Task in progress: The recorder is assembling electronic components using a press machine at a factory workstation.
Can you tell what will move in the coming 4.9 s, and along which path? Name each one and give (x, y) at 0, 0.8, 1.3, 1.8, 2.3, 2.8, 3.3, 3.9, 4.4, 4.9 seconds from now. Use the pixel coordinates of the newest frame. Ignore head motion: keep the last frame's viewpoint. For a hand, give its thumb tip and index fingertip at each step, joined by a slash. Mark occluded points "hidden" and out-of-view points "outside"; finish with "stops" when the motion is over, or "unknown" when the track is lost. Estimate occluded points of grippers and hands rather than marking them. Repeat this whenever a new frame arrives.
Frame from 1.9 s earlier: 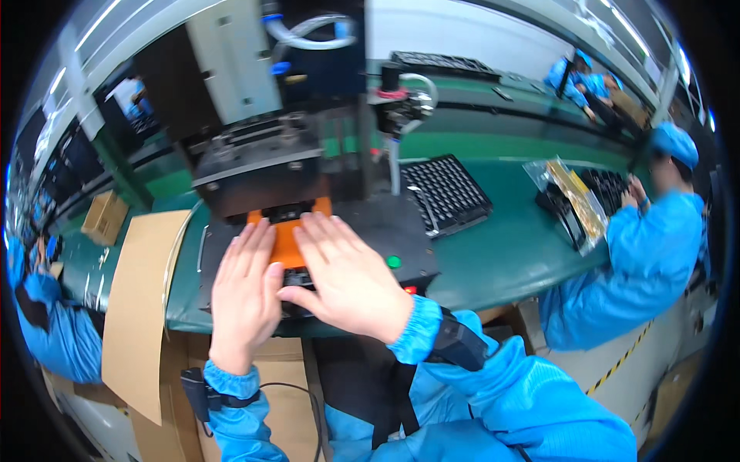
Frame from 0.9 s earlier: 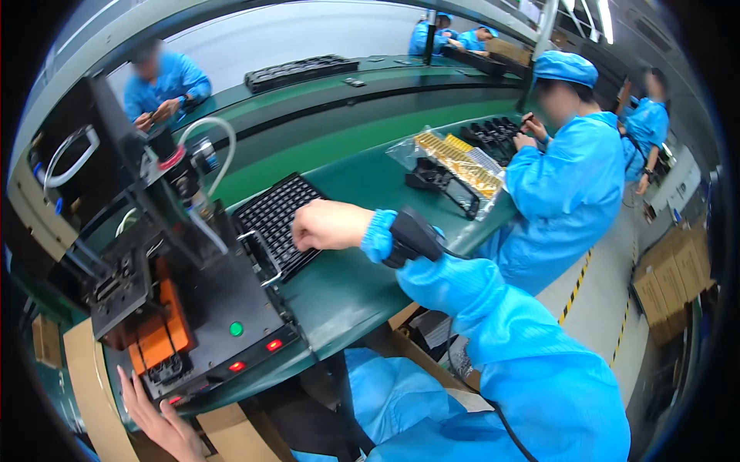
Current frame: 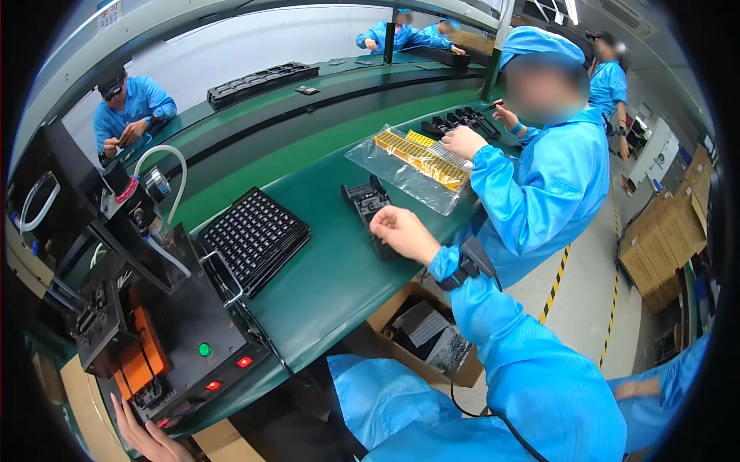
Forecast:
black plastic housing frame: (136, 367) (136, 367) (136, 367) (136, 367) (136, 367) (132, 349) (135, 392) outside outside outside
black plastic housing frame: (372, 215) (362, 237) (362, 237) (362, 237) (362, 237) (372, 252) (254, 370) (133, 383) (133, 362) (141, 350)
right hand: (372, 227)/(374, 227) (374, 216)/(373, 212) (366, 215)/(367, 213) (365, 218)/(367, 215) (368, 210)/(366, 207) (376, 301)/(372, 285) (310, 455)/(282, 438) (179, 438)/(155, 424) (156, 418)/(143, 403) (165, 409)/(145, 379)

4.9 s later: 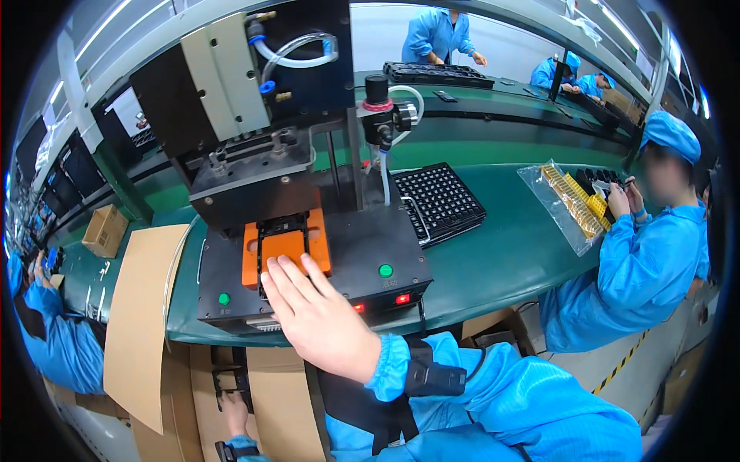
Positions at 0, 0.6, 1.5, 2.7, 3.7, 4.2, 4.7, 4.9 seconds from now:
black plastic housing frame: (231, 383) (232, 389) (232, 399) stops
left hand: (229, 384)/(210, 378) (265, 275)/(257, 243) (391, 392)/(388, 388) (422, 387)/(423, 386) unknown
right hand: (277, 311)/(274, 275) (279, 295)/(296, 241) (442, 229)/(441, 223) (483, 248)/(485, 248) (468, 244)/(471, 244) stops

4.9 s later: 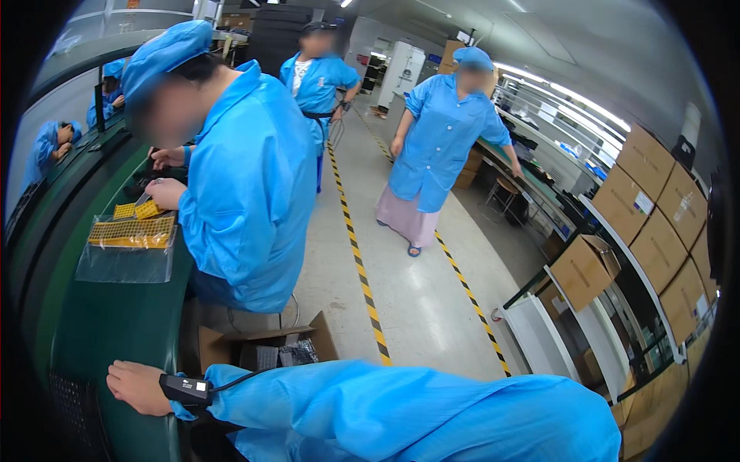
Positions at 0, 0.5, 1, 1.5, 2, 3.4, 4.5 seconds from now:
right hand: (121, 395)/(122, 393) (121, 397)/(124, 393) (125, 396)/(124, 390) (128, 363)/(133, 361) (120, 355)/(125, 350) (123, 351)/(127, 346) (125, 359)/(130, 355)

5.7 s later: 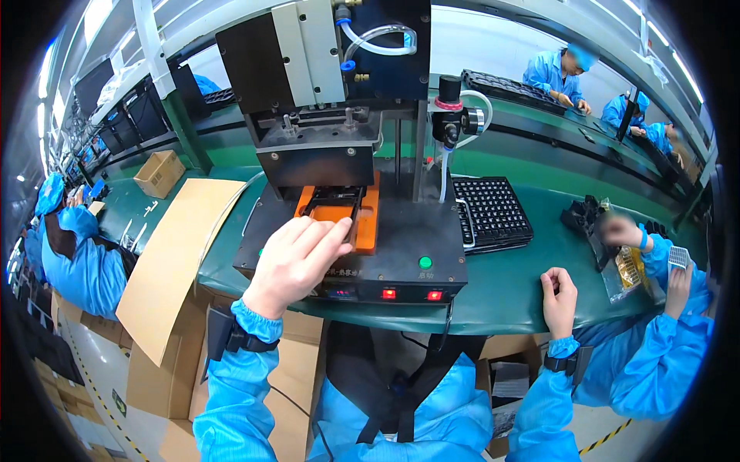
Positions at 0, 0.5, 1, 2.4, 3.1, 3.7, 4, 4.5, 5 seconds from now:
black plastic housing frame: (327, 219) (222, 368) hidden (250, 392) (234, 389) (241, 362) (236, 344) hidden hidden
black plastic housing frame: (585, 225) (585, 225) (586, 233) (555, 271) (562, 281) (374, 282) (330, 241) (331, 224) (332, 225)
left hand: (341, 248)/(346, 221) (168, 391)/(165, 384) (292, 393)/(302, 387) (353, 377)/(367, 372) (258, 386)/(269, 383) (243, 369)/(238, 366) (244, 351)/(242, 338) (287, 243)/(292, 235) (304, 241)/(309, 215)
right hand: (546, 276)/(548, 279) (574, 275)/(575, 277) (586, 268)/(590, 267) (567, 259)/(568, 257) (542, 320)/(547, 306) (352, 389)/(359, 354) (306, 306)/(310, 281) (307, 266)/(316, 244) (333, 262)/(359, 219)

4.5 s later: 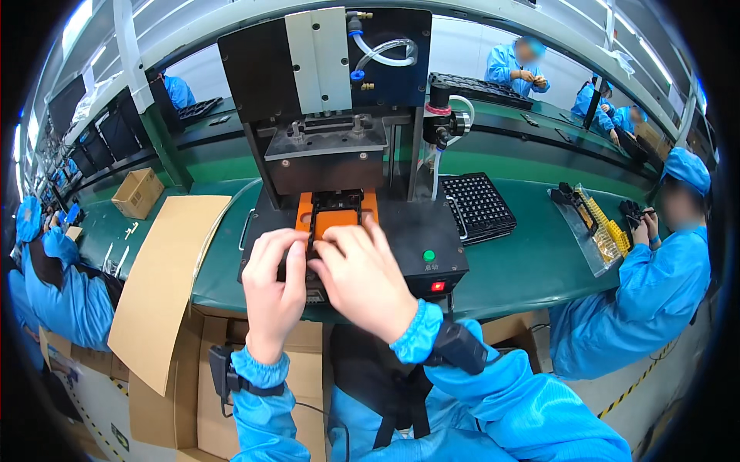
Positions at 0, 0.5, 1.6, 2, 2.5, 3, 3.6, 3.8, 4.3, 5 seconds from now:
black plastic housing frame: (576, 206) (576, 206) (576, 206) (576, 206) (560, 229) (548, 241) stops
left hand: (296, 247)/(299, 239) (308, 245)/(310, 219) (267, 293)/(251, 262) (260, 293)/(244, 264) (262, 290)/(246, 263) stops
right hand: (315, 268)/(322, 246) (341, 262)/(361, 219) (456, 234)/(455, 230) (512, 197)/(510, 195) (550, 255)/(552, 254) (561, 235)/(559, 230) (554, 233)/(553, 232) (553, 233)/(554, 232) (552, 233)/(553, 230) (554, 233)/(548, 226)

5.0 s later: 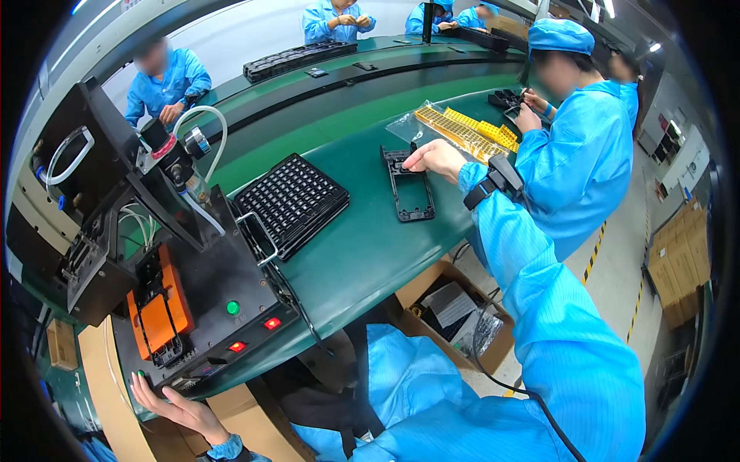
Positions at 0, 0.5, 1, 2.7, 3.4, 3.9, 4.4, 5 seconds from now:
black plastic housing frame: (156, 315) (157, 313) (146, 339) outside hidden hidden hidden hidden
black plastic housing frame: (407, 182) (414, 188) (359, 284) (152, 330) stops
left hand: (161, 389)/(138, 376) (183, 351)/(166, 327) (183, 360)/(163, 341) outside/(209, 461) (161, 339)/(149, 313) (178, 390)/(142, 372) unknown
right hand: (413, 170)/(403, 166) (413, 232)/(411, 214) (391, 375)/(378, 354) (181, 362)/(171, 347) (179, 348)/(170, 299) (296, 274)/(287, 257) (291, 238)/(287, 231) (283, 242)/(284, 240)

